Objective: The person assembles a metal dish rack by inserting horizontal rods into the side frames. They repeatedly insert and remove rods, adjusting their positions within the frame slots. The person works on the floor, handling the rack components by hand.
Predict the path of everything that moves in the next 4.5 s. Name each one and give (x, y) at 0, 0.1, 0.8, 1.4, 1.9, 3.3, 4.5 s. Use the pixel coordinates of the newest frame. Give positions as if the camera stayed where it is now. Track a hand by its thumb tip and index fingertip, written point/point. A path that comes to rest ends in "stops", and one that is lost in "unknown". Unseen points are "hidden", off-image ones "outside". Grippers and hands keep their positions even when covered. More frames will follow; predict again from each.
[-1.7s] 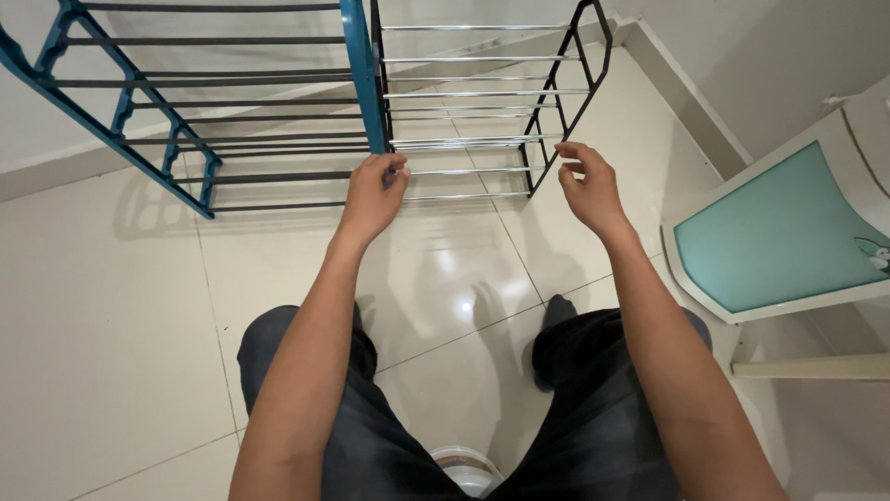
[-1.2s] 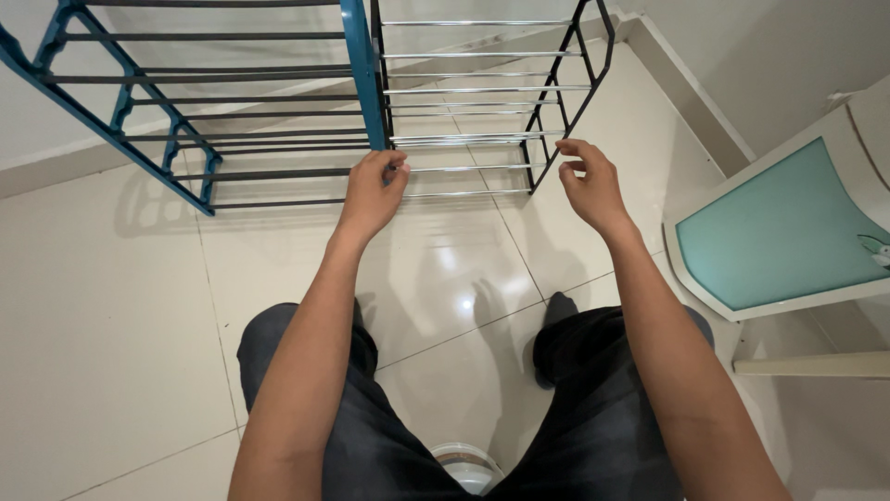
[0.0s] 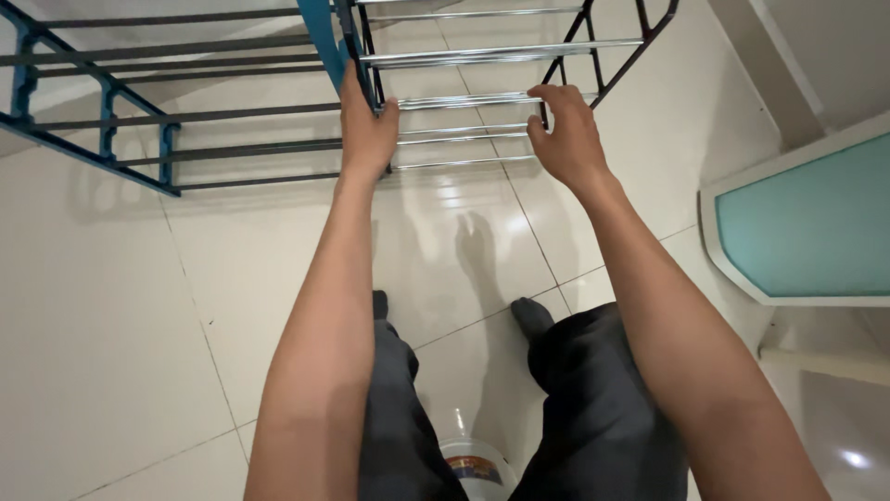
black-framed rack with chrome rods: (487, 77) (486, 79) (514, 91) (513, 96) (517, 108) (598, 146) (605, 152)
chrome rod: (503, 52) (503, 52) (552, 56) (597, 76) (604, 97) (661, 163) (657, 170)
left hand: (390, 100)/(351, 59) (387, 97)/(343, 54) (421, 97)/(412, 91) (480, 90)/(472, 71) (443, 111)/(465, 68) (456, 145)/(465, 129) (486, 147)/(477, 137)
right hand: (531, 116)/(530, 88) (528, 115)/(527, 87) (497, 105)/(493, 85) (546, 117)/(547, 95) (569, 115)/(580, 76) (488, 144)/(506, 148) (488, 151)/(504, 160)

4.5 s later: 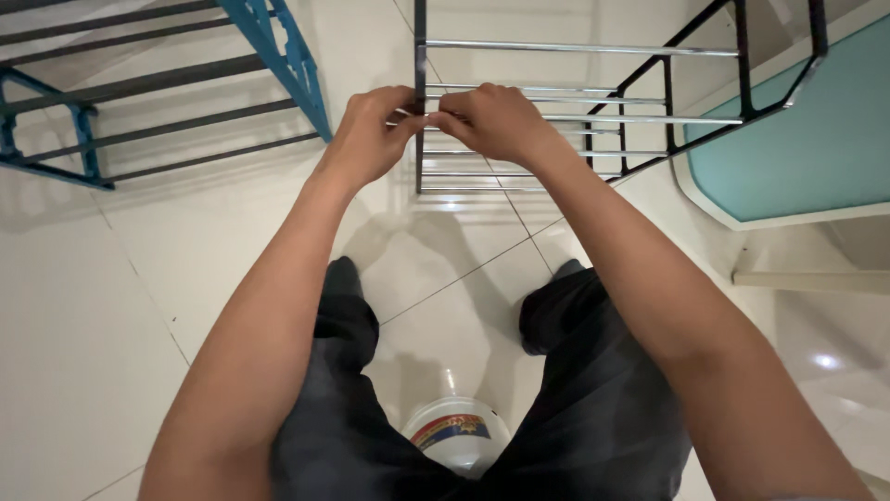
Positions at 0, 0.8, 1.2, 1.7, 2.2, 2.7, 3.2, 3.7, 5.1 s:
black-framed rack with chrome rods: (556, 104) (554, 103) (553, 109) (558, 111) (547, 98) (532, 92) (562, 106) (564, 118) (596, 111)
chrome rod: (584, 118) (588, 112) (585, 119) (588, 116) (571, 96) (540, 105) (548, 118) (547, 134) (569, 112)
left hand: (428, 115)/(418, 106) (419, 95)/(410, 114) (418, 93)/(410, 108) (418, 91)/(408, 101) (436, 124)/(406, 159) (554, 109)/(552, 95) (689, 131)/(679, 115) (731, 123)/(699, 124) (739, 134)/(721, 129)
right hand: (433, 119)/(454, 127) (414, 113)/(431, 117) (416, 110)/(432, 120) (419, 118)/(430, 108) (501, 101)/(511, 96) (731, 39)/(742, 33) (732, 113)/(758, 99) (751, 105)/(752, 123) (774, 117)/(773, 135)

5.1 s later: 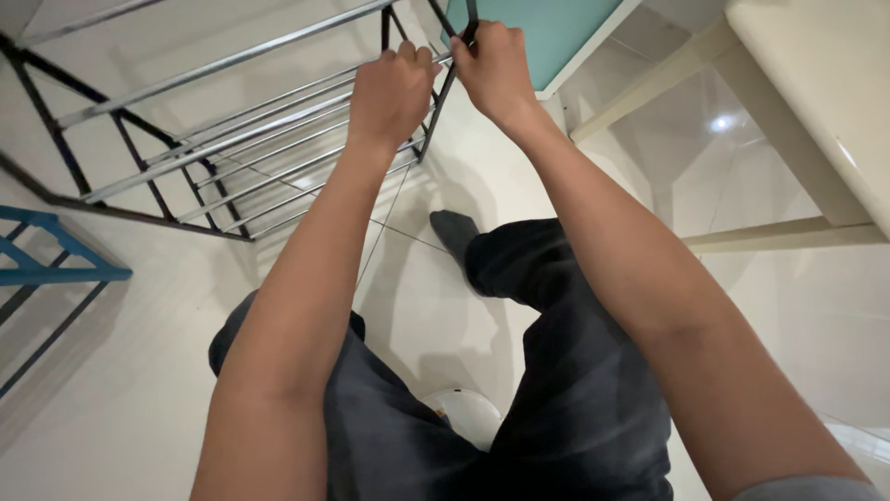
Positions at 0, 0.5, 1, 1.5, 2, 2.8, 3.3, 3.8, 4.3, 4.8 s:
black-framed rack with chrome rods: (271, 125) (272, 124) (288, 119) (295, 120) (297, 126) (295, 115) (310, 102) stops
chrome rod: (271, 128) (280, 125) (281, 131) (287, 135) (302, 141) (303, 123) (352, 128) (430, 88) outside (592, 116)
left hand: (437, 68)/(421, 70) (434, 68)/(426, 72) (459, 74)/(444, 72) (451, 70)/(434, 89) (445, 83)/(443, 82) (452, 90)/(452, 75) (478, 77)/(487, 47) (442, 25)/outside outside (421, 107)/(415, 97)
right hand: (455, 38)/(467, 53) (462, 43)/(474, 51) (476, 46)/(486, 62) (473, 56)/(486, 71) (478, 49)/(491, 63) (484, 52)/(498, 58) (524, 14)/(524, 38) (475, 49)/(465, 36) (478, 16)/outside (590, 146)/(590, 138)

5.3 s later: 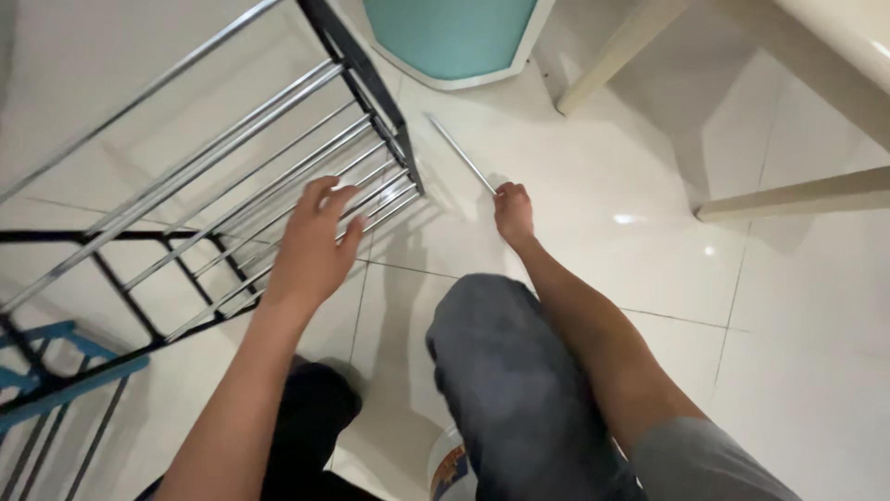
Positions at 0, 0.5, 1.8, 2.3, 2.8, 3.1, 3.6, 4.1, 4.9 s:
black-framed rack with chrome rods: (236, 202) (236, 202) (236, 202) (227, 205) (206, 201) (188, 211) (188, 218) (178, 224) (173, 230)
chrome rod: (480, 174) (468, 177) hidden (412, 213) stops
chrome rod: (181, 184) (181, 184) (181, 184) (189, 167) (177, 162) (172, 170) (162, 179) (152, 188) (131, 200)
left hand: (362, 220)/(355, 192) (332, 210)/(326, 187) outside (29, 241)/(36, 239) (16, 234)/(50, 248) outside/(41, 274) outside/(16, 281) outside/(19, 287) outside/(15, 272)
right hand: (497, 196)/(498, 193) (487, 190)/(495, 176) (154, 241)/(103, 224) (137, 251)/(71, 214) (74, 264)/(17, 247) (43, 267)/(29, 265) (8, 277)/(16, 270) (4, 293)/(15, 281) outside

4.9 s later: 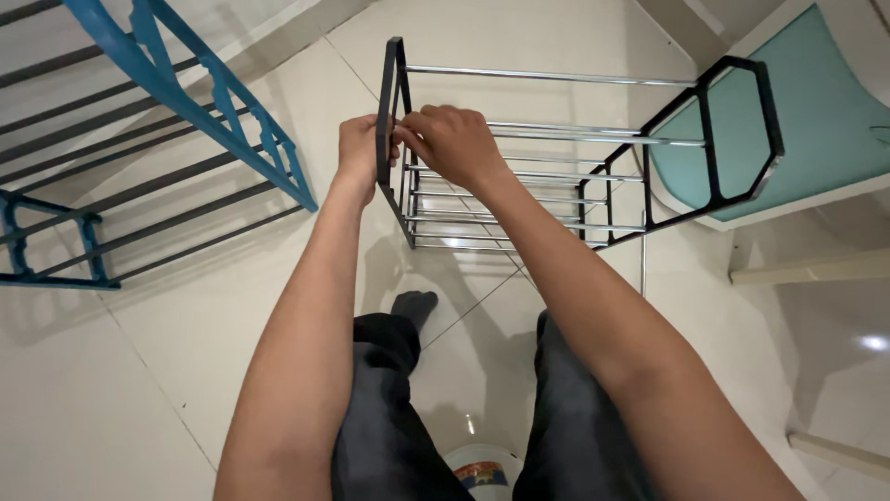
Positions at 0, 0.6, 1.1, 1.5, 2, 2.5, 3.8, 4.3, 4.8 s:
black-framed rack with chrome rods: (524, 167) (534, 170) (545, 175) (553, 173) (516, 164) (521, 160) (534, 160) (541, 165) (447, 168)
chrome rod: (552, 136) (561, 134) (565, 137) (579, 156) (537, 150) (538, 152) (517, 158) (682, 101) (677, 131)
left hand: (389, 117)/(402, 128) (337, 90)/(341, 86) (417, 94)/(423, 80) (508, 132)/(511, 125) (583, 155)/(588, 144) (632, 153)/(633, 132) (599, 144)/(605, 139) (714, 92)/(725, 60) (703, 87)/(706, 75)
right hand: (400, 130)/(411, 130) (441, 135)/(444, 130) (481, 136)/(485, 135) (547, 126)/(535, 125) (656, 145)/(622, 137) (701, 234)/(677, 230) (722, 143)/(698, 149) (752, 140)/(723, 149) (777, 206)/(766, 210)

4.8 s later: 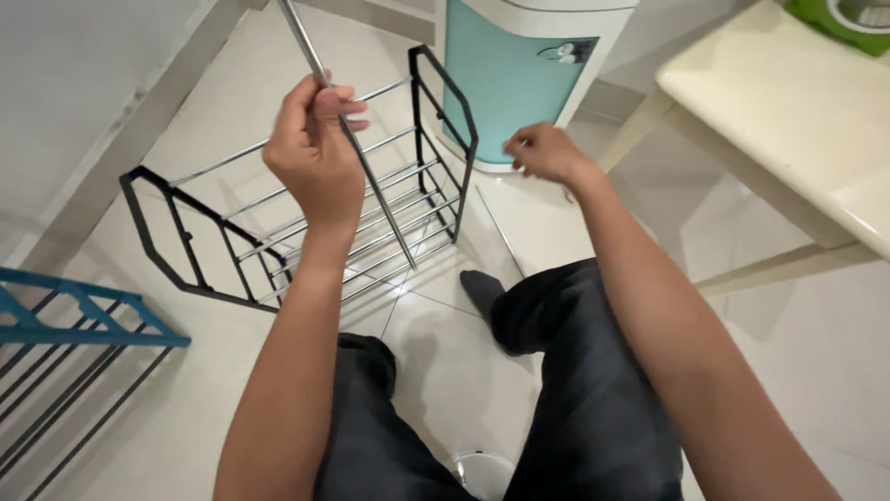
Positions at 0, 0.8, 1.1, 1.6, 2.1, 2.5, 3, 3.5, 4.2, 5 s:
chrome rod: (501, 234) (501, 234) (501, 234) (501, 234) (501, 234) (501, 234) (501, 234) (501, 234) (521, 226) (502, 256)
chrome rod: (345, 128) (480, 143) (508, 142) (533, 159) (525, 199) (549, 253) (514, 252) (511, 244) (518, 233) (505, 252)
left hand: (330, 92)/(335, 83) (397, 124)/(408, 95) (419, 117)/(420, 98) (455, 127)/(455, 103) (501, 161)/(510, 139) (507, 190)/(517, 185) (500, 253)/(501, 246) (491, 264)/(489, 257) (489, 255)/(486, 249) (404, 166)/(398, 155)
right hand: (508, 147)/(510, 152) (488, 194)/(480, 195) (506, 182)/(499, 178) (529, 194)/(529, 193) (531, 229)/(535, 227) (543, 259)/(551, 256) (532, 287)/(534, 285) (513, 260)/(518, 260) (520, 243)/(524, 242) (530, 134)/(537, 134)

